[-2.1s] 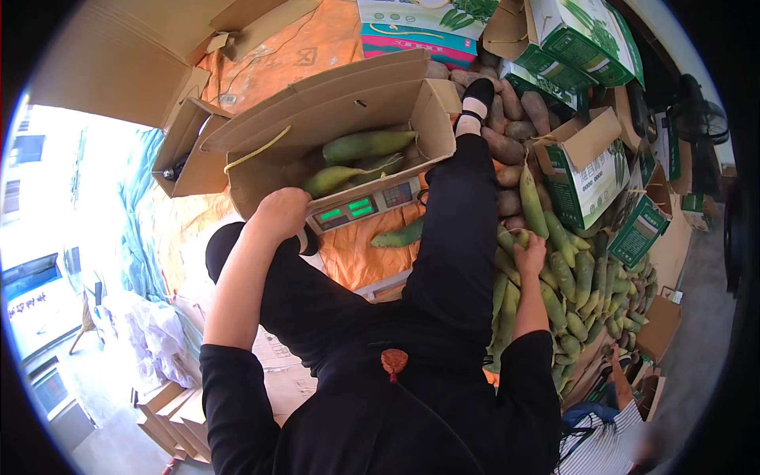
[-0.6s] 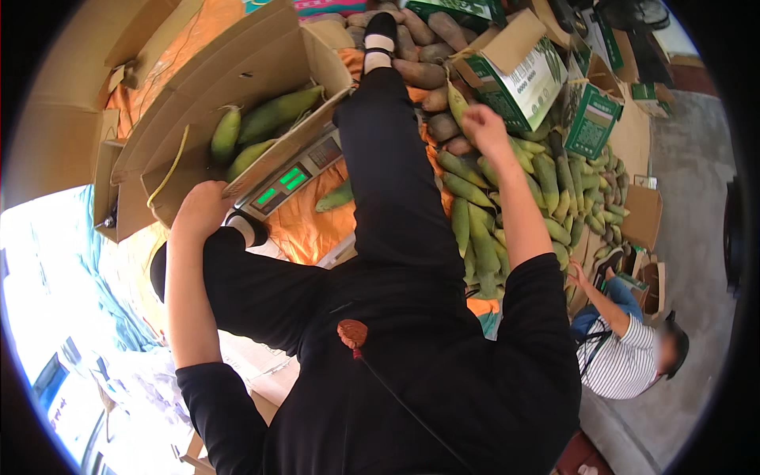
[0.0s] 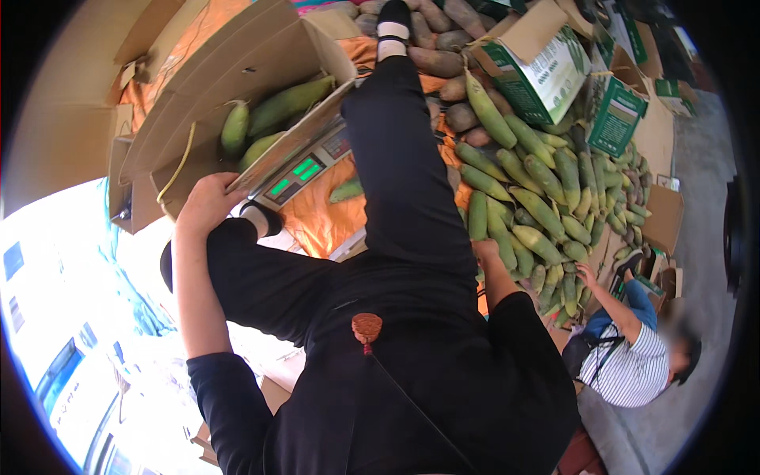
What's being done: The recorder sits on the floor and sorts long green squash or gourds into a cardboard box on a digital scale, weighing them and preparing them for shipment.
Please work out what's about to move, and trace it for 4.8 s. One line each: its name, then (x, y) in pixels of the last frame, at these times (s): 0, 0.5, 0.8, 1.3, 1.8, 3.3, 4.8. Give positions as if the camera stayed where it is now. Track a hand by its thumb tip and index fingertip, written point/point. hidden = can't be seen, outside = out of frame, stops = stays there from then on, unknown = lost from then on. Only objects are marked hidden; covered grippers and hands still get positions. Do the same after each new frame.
long green radish: hidden (485, 252) (490, 251) (411, 43) (249, 127) (246, 142) (246, 142)
plump green radish: hidden hidden hidden hidden hidden (500, 258) (293, 126)
right hand: (470, 236)/(471, 242) (463, 231)/(464, 232) (473, 220)/(469, 217) (444, 100)/(442, 52) (265, 104)/(244, 72) (484, 242)/(496, 227) (463, 121)/(466, 110)

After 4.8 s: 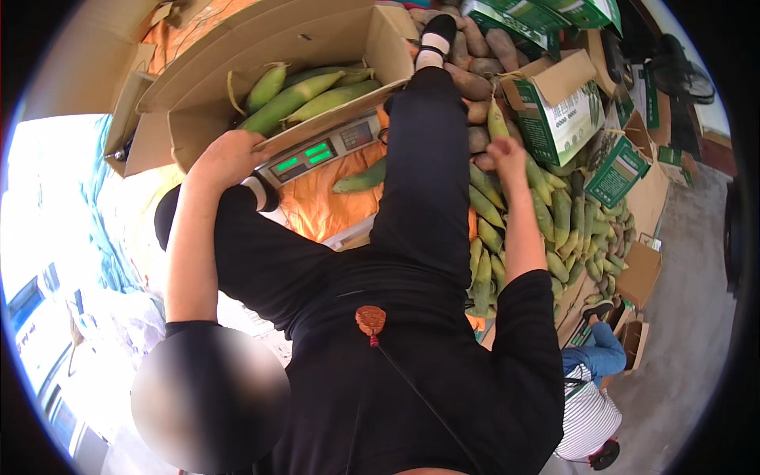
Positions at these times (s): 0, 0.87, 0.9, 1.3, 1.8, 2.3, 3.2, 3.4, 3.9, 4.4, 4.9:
dark green radish with pale tip: (361, 179) (364, 172) (365, 172) (366, 176) (421, 137) (506, 83) (341, 78) stops
left hand: (268, 155)/(262, 148) (265, 161)/(259, 146) (266, 162)/(260, 148) (264, 167)/(259, 151) (269, 160)/(264, 150) (270, 159)/(267, 148) (268, 148)/(261, 137) (258, 129)/(249, 122) (185, 110)/(163, 105) (175, 120)/(155, 127) (200, 134)/(186, 152)
right hand: (488, 147)/(493, 137) (436, 162)/(433, 153) (435, 162)/(432, 153) (440, 165)/(438, 156) (466, 185)/(465, 177) (557, 130)/(545, 108) (417, 39)/(419, 36) (411, 41)/(414, 40) (408, 41)/(415, 39) (397, 48)/(415, 42) (396, 48)/(417, 40)

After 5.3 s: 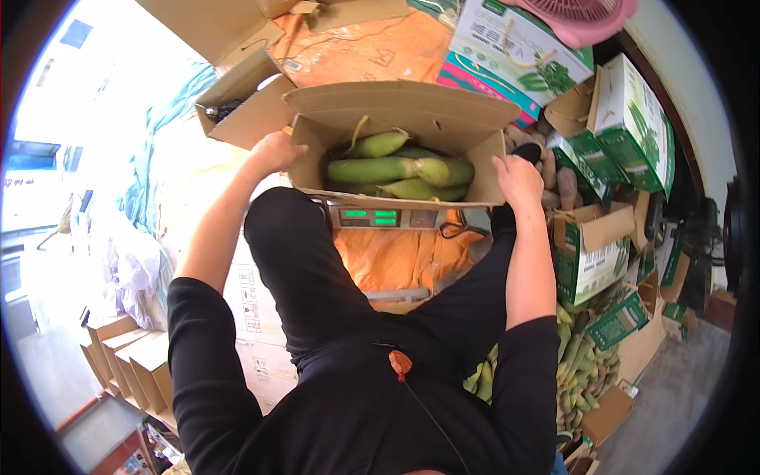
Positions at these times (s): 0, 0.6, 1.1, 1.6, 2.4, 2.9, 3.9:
open cardboard produce box with yellow handle: (398, 148) (344, 128) (226, 232) (257, 350) (271, 328) (271, 328) hidden
left hand: (305, 147)/(286, 158) (252, 151)/(239, 150) (173, 279)/(173, 282) (224, 372)/(218, 365) (287, 268)/(280, 257) (287, 328)/(290, 315) (262, 271)/(263, 264)
right hand: (494, 160)/(502, 163) (449, 126)/(460, 132) (278, 181)/(294, 179) (279, 310)/(288, 302) (278, 194)/(286, 194) (553, 249)/(550, 248) (569, 297)/(575, 297)

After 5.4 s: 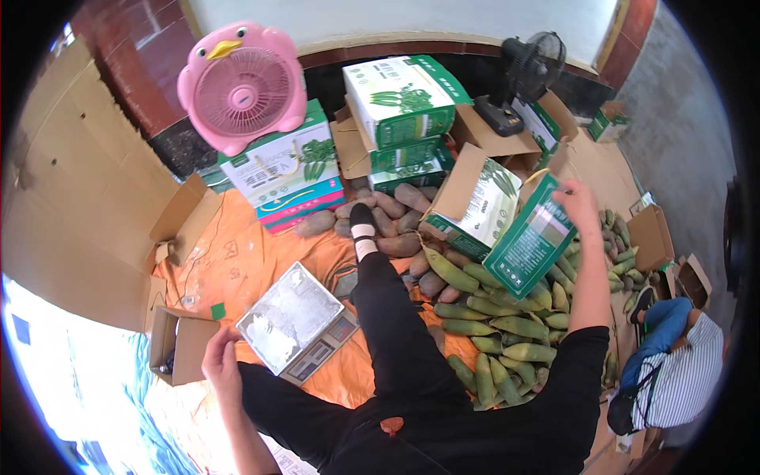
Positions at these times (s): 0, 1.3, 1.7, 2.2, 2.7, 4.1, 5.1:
green and white cardboard produce box with yellow handle: (532, 235) (266, 284) (261, 299) (266, 306) (262, 308) (264, 311) (252, 311)
green radish with thin root: hidden hidden hidden hidden hidden (506, 329) (273, 316)
left hand: (229, 343)/(227, 330) (239, 362)/(242, 350) (252, 362)/(223, 353) (281, 354)/(271, 338) (273, 357)/(267, 345) (275, 358)/(270, 355) (278, 356)/(273, 354)
right hand: (555, 195)/(561, 191) (244, 363)/(252, 363) (292, 302)/(291, 302) (280, 342)/(280, 340) (428, 285)/(428, 285) (510, 342)/(522, 325) (298, 316)/(291, 293)

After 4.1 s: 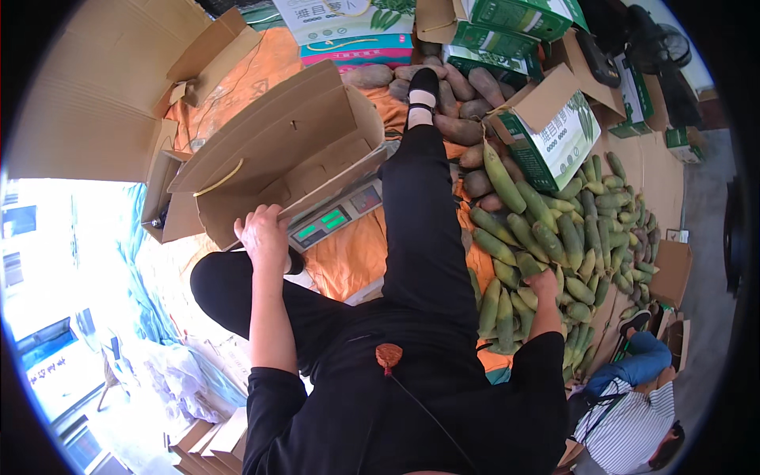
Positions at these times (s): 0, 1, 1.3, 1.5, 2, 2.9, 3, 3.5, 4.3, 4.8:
green radish with thin root: (531, 268) (297, 167) (309, 161) (317, 157) (338, 148) stops
tapered green radish: hidden hidden hidden hidden hidden (500, 232) (503, 231) (517, 209) (307, 175) (328, 176)
right hand: (528, 284)/(545, 273) (328, 173)/(327, 144) (324, 179)/(322, 169) (320, 159)/(317, 152) (491, 201)/(492, 200) (471, 219)/(471, 214) (476, 218)/(475, 212) (510, 217)/(523, 202) (307, 163)/(313, 144) (490, 143)/(492, 139)

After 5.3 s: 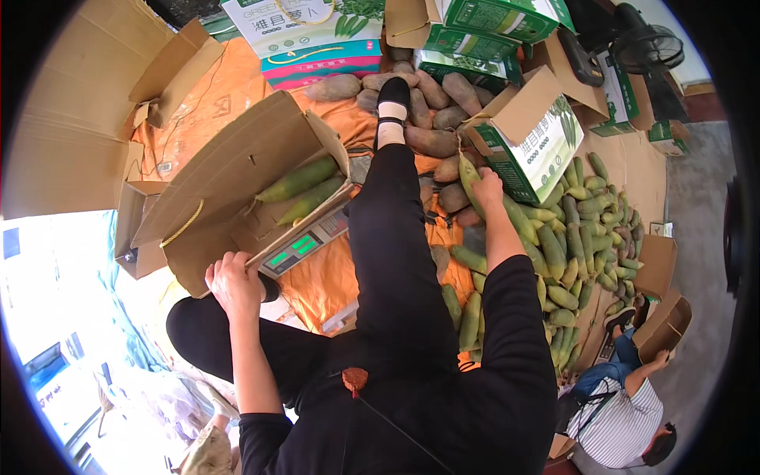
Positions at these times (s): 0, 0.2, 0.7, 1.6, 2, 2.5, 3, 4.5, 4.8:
green and white cardboard produce box with yellow handle: (252, 196) (257, 194) (249, 199) (248, 199) (248, 199) (244, 202) (254, 187) (248, 191) (230, 201)
long pale green radish: (471, 184) (469, 175) (459, 167) (415, 132) (245, 218) (272, 221) stops
thick green radish: hidden hidden hidden hidden hidden hidden hidden (442, 144) (217, 188)
right hand: (473, 183)/(481, 170) (461, 166)/(473, 147) (460, 179)/(465, 179) (537, 144)/(510, 170) (224, 208)/(233, 214) (259, 199)/(257, 191) (461, 211)/(463, 210) (454, 156)/(493, 102) (233, 208)/(204, 171)

